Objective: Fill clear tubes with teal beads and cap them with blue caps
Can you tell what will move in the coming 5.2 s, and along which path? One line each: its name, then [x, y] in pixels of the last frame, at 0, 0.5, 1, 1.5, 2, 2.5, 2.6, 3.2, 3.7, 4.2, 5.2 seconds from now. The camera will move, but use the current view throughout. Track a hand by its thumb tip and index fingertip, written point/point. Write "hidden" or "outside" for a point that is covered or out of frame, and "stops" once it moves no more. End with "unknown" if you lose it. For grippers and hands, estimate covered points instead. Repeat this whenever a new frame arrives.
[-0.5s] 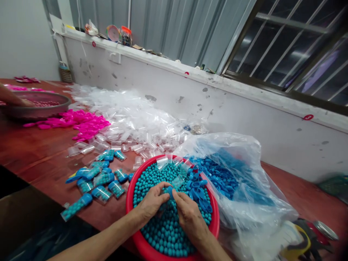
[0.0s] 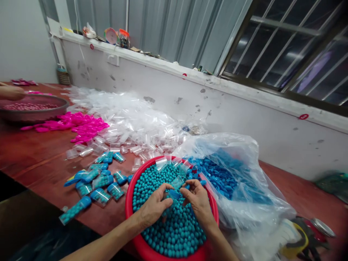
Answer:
clear tube of teal beads: [171, 201] [171, 199] [172, 201] [174, 205] [172, 206] [167, 198] [168, 199] [167, 199] [140, 179] [118, 163] [118, 163]
blue cap: [174, 194] [175, 192] [174, 194] [176, 198] [175, 200] [169, 190] [170, 189] [167, 189] [140, 173] [116, 158] [116, 158]
clear tube of teal beads: hidden hidden hidden hidden hidden hidden hidden hidden hidden [171, 185] [170, 197]
left hand: [174, 199]/[174, 192] [173, 198]/[174, 189] [175, 200]/[177, 189] [174, 207]/[180, 193] [176, 201]/[178, 196] [168, 192]/[168, 184] [171, 195]/[172, 185] [171, 192]/[172, 189] [121, 168]/[120, 158] [171, 190]/[174, 185] [175, 199]/[173, 194]
right hand: [181, 188]/[185, 183] [178, 196]/[178, 187] [175, 196]/[176, 191] [177, 203]/[175, 201] [177, 203]/[173, 190] [159, 217]/[172, 182] [160, 214]/[172, 183] [161, 210]/[168, 183] [174, 187]/[176, 177] [177, 186]/[172, 178] [192, 185]/[187, 182]

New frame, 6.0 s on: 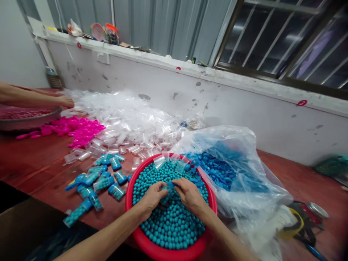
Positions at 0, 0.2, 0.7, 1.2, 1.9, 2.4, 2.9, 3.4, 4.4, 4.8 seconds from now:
clear tube of teal beads: [165, 194] [167, 195] [167, 193] [165, 195] [167, 195] [171, 197] [171, 197] [171, 196] [170, 199] [169, 203]
left hand: [170, 190]/[170, 189] [171, 191]/[170, 187] [172, 189]/[170, 180] [171, 188]/[171, 184] [171, 189]/[172, 183] [174, 194]/[175, 185] [173, 197]/[175, 185] [174, 196]/[175, 185] [173, 194]/[176, 185] [174, 193]/[175, 190]
right hand: [178, 186]/[173, 182] [181, 189]/[175, 188] [176, 187]/[172, 190] [178, 189]/[174, 184] [166, 203]/[167, 180] [176, 191]/[173, 185] [174, 190]/[173, 184] [174, 188]/[173, 182] [165, 212]/[169, 182] [165, 215]/[167, 187]

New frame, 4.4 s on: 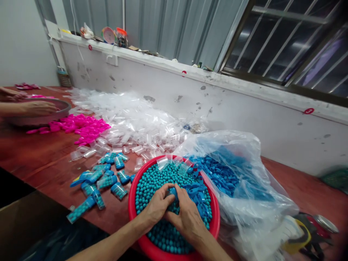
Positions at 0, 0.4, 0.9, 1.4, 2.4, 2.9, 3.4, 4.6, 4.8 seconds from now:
clear tube of teal beads: [172, 201] [172, 205] [169, 200] [149, 197] [113, 191] stops
blue cap: [173, 192] [171, 193] [174, 190] [155, 189] [119, 186] stops
left hand: [176, 197]/[179, 187] [177, 195]/[178, 192] [172, 185]/[175, 184] [127, 175]/[128, 171] [165, 202]/[164, 199] [179, 196]/[177, 196] [178, 192]/[178, 194] [169, 191]/[168, 191] [169, 191]/[168, 192]
right hand: [167, 214]/[172, 184] [167, 217]/[170, 189] [170, 212]/[180, 178] [178, 206]/[174, 191] [189, 203]/[184, 199] [184, 201]/[179, 198] [187, 184]/[184, 182] [180, 191]/[177, 191] [180, 191]/[181, 199]

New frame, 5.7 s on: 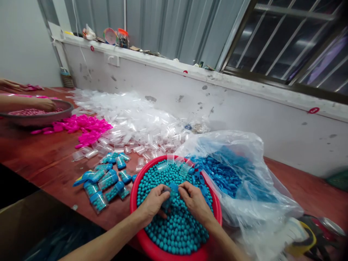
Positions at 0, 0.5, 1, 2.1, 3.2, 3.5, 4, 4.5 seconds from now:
blue cap: [173, 188] [179, 187] [180, 180] [173, 189] [179, 190] [177, 190] [173, 189] [172, 191]
left hand: [172, 192]/[171, 193] [172, 193]/[171, 193] [174, 192]/[173, 191] [173, 194]/[174, 183] [171, 189]/[171, 186] [172, 190]/[173, 186] stops
right hand: [181, 186]/[179, 191] [180, 191]/[180, 196] [174, 187]/[173, 187] [176, 192]/[178, 204] [184, 189]/[182, 191] [184, 190]/[180, 183] [179, 193]/[174, 189] [179, 194]/[173, 194]

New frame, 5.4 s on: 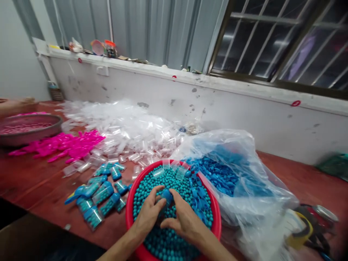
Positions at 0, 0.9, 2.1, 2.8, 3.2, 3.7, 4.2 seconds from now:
clear tube of teal beads: [164, 204] [167, 211] [106, 197] stops
blue cap: [167, 196] [167, 200] [112, 192] stops
clear tube of teal beads: [158, 173] [158, 173] [157, 170] [165, 183] [170, 203] [174, 202] [174, 202]
left hand: [168, 197]/[166, 188] [169, 201]/[170, 200] [157, 171]/[156, 171] [164, 187]/[165, 180] [168, 211]/[169, 209] [182, 202]/[180, 198] [181, 199]/[179, 193]
right hand: [165, 220]/[167, 192] [161, 226]/[164, 196] [196, 183]/[192, 179] [200, 212]/[196, 215] [192, 201]/[188, 204] [190, 193]/[184, 190] [184, 193]/[180, 196]

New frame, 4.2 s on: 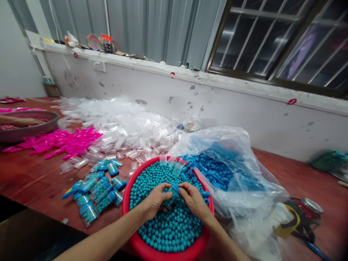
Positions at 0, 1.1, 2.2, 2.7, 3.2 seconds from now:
blue cap: [175, 188] [178, 194] [165, 187] [169, 193] [163, 190]
left hand: [176, 193]/[174, 188] [170, 191]/[167, 184] [169, 191]/[170, 184] [172, 197]/[173, 188] [170, 193]/[172, 185]
right hand: [179, 188]/[175, 191] [181, 193]/[178, 195] [166, 205]/[167, 186] [179, 192]/[177, 184] [165, 209]/[165, 184]

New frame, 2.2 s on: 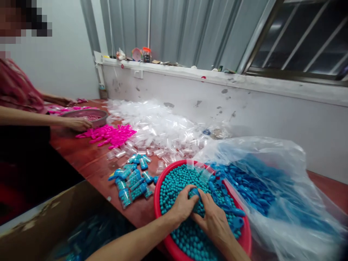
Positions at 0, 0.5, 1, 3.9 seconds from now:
clear tube of teal beads: [194, 199] [197, 205] [193, 203] [145, 169]
blue cap: [195, 192] [200, 199] [193, 194] [147, 172]
left hand: [198, 197]/[199, 190] [202, 204]/[202, 195] [199, 199]/[200, 191] [144, 164]/[143, 165]
right hand: [193, 211]/[195, 191] [209, 200]/[206, 192] [192, 214]/[193, 189] [193, 209]/[191, 192]

